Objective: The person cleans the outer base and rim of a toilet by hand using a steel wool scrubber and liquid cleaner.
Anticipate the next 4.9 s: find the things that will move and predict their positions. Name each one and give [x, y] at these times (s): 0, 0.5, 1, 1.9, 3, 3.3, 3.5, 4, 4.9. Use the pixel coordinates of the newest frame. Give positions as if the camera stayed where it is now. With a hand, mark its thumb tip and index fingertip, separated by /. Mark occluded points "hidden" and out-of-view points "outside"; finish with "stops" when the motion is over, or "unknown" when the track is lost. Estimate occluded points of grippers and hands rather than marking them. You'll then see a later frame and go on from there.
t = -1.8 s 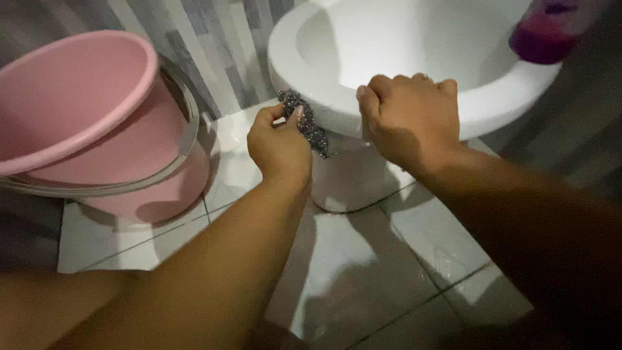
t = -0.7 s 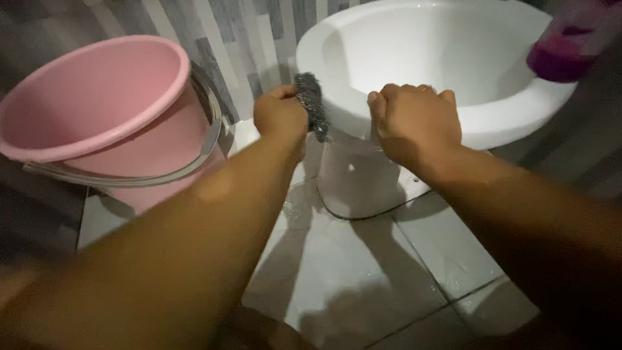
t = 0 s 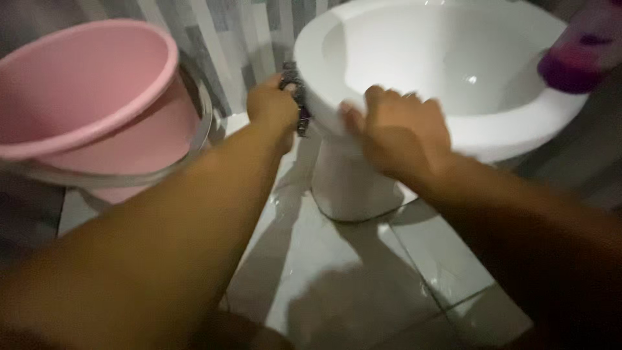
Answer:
steel wool scrubber: [296, 97] [292, 77] [308, 81] [306, 36] [329, 119] [355, 135] [378, 141] [345, 133] [374, 142]
left hand: [291, 84]/[294, 70] [289, 68]/[291, 57] [299, 67]/[307, 56] [305, 30]/[317, 26] [332, 110]/[318, 116] [357, 121]/[343, 128] [375, 127]/[355, 133] [341, 116]/[329, 122] [366, 129]/[346, 134]
right hand: [347, 114]/[375, 122] [335, 138]/[355, 94] [338, 136]/[359, 91] [312, 144]/[336, 104] [418, 142]/[419, 125] [416, 145]/[425, 124] [417, 141]/[419, 122] [412, 149]/[418, 120] [417, 138]/[415, 116]

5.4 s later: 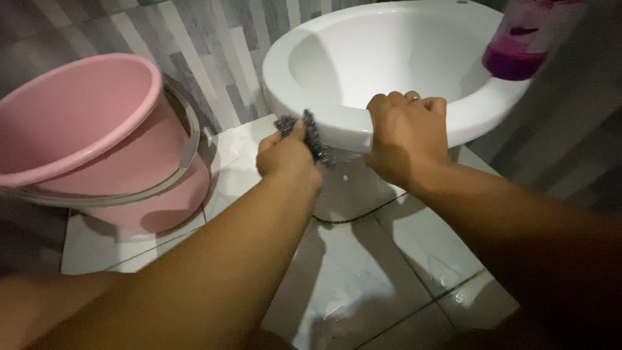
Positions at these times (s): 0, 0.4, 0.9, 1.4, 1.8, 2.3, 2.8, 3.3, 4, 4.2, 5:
steel wool scrubber: [308, 134] [314, 137] [338, 146] [341, 153] [334, 150] [309, 136] [347, 147] [317, 140] [331, 128] [313, 123] [323, 140]
left hand: [300, 125]/[293, 134] [307, 129]/[296, 137] [319, 134]/[304, 143] [333, 142]/[317, 147] [325, 140]/[311, 145] [303, 125]/[291, 129] [334, 139]/[317, 143] [312, 127]/[300, 130] [329, 118]/[311, 118] [313, 111]/[294, 111] [315, 127]/[295, 127]

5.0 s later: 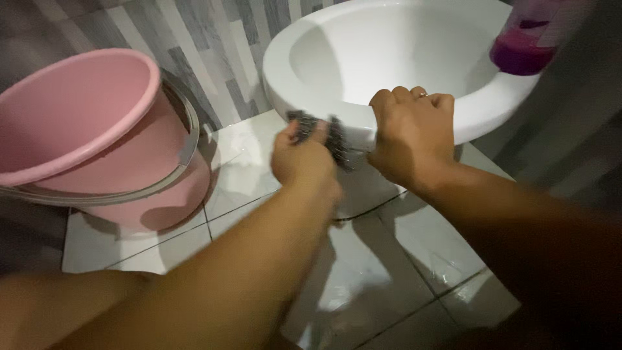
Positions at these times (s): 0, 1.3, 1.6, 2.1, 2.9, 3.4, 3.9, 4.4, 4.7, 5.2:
steel wool scrubber: [326, 135] [345, 116] [407, 149] [435, 146] [436, 110] [403, 116] [446, 107] [477, 106] [466, 106] [502, 93]
left hand: [317, 122]/[297, 122] [328, 106]/[329, 96] [394, 125]/[391, 136] [374, 107]/[370, 110] [373, 100]/[361, 112] [378, 94]/[364, 113] [377, 92]/[362, 114] [373, 94]/[358, 116] [364, 98]/[354, 112] [369, 93]/[355, 113]
right hand: [376, 151]/[380, 116] [360, 117]/[353, 90] [411, 150]/[413, 131] [442, 141]/[464, 134] [448, 123]/[435, 106] [416, 131]/[406, 110] [457, 119]/[444, 93] [480, 115]/[476, 88] [486, 126]/[460, 86] [507, 112]/[493, 89]

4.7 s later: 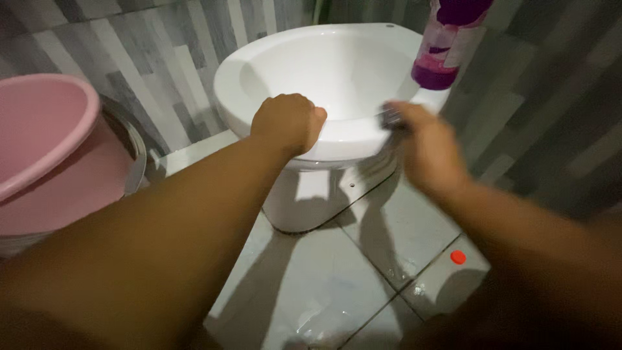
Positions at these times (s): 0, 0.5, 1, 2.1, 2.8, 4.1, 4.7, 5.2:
steel wool scrubber: [391, 119] [419, 106] [403, 111] [363, 127] [359, 128] hidden hidden [317, 129]
left hand: [307, 117]/[300, 130] [311, 112]/[301, 132] [313, 112]/[303, 131] [311, 112]/[305, 130] [311, 120]/[308, 131] [280, 125]/[277, 121] [331, 163]/[325, 133] [323, 134]/[311, 111]
right hand: [408, 134]/[383, 102] [424, 121]/[412, 103] [411, 128]/[397, 98] [382, 138]/[360, 111] [377, 149]/[359, 120] [346, 127]/[344, 137] [352, 127]/[349, 135] [353, 121]/[344, 126]

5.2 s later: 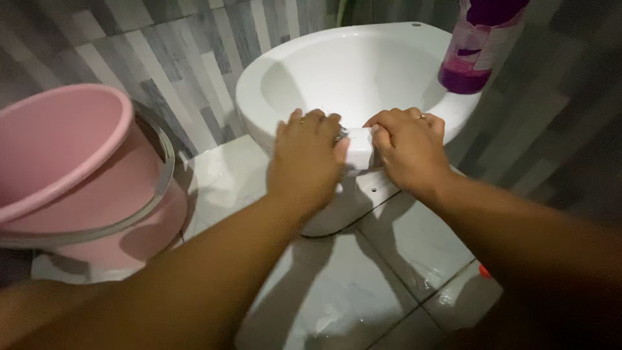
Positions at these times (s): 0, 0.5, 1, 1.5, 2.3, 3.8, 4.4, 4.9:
steel wool scrubber: [340, 134] [314, 119] [282, 106] hidden hidden [409, 121] [400, 131] [385, 130]
left hand: [346, 140]/[334, 116] [316, 134]/[307, 128] [291, 114]/[276, 105] [321, 115]/[306, 121] [370, 163]/[362, 166] [356, 129]/[351, 137] [342, 132]/[342, 137] [343, 132]/[345, 135]
right hand: [378, 127]/[368, 132] [383, 128]/[370, 134] [382, 129]/[369, 135] [388, 125]/[379, 134] [397, 137]/[394, 152] [402, 127]/[405, 107] [400, 127]/[406, 105] [375, 136]/[383, 124]

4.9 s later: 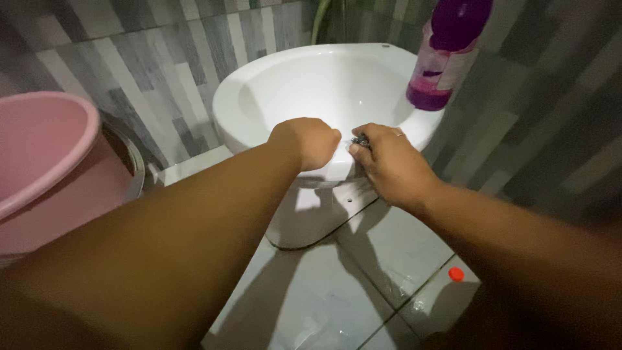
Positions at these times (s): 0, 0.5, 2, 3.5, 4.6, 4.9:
steel wool scrubber: [361, 142] [358, 152] [397, 137] [347, 174] [417, 163] [406, 171]
left hand: [322, 143]/[324, 147] [323, 141]/[322, 146] [328, 134]/[318, 151] [325, 141]/[324, 146] [331, 132]/[320, 148] [319, 147]/[319, 149]
right hand: [352, 147]/[359, 136] [358, 155]/[359, 132] [392, 125]/[396, 118] [339, 169]/[339, 141] [432, 146]/[431, 148] [419, 153]/[420, 151]

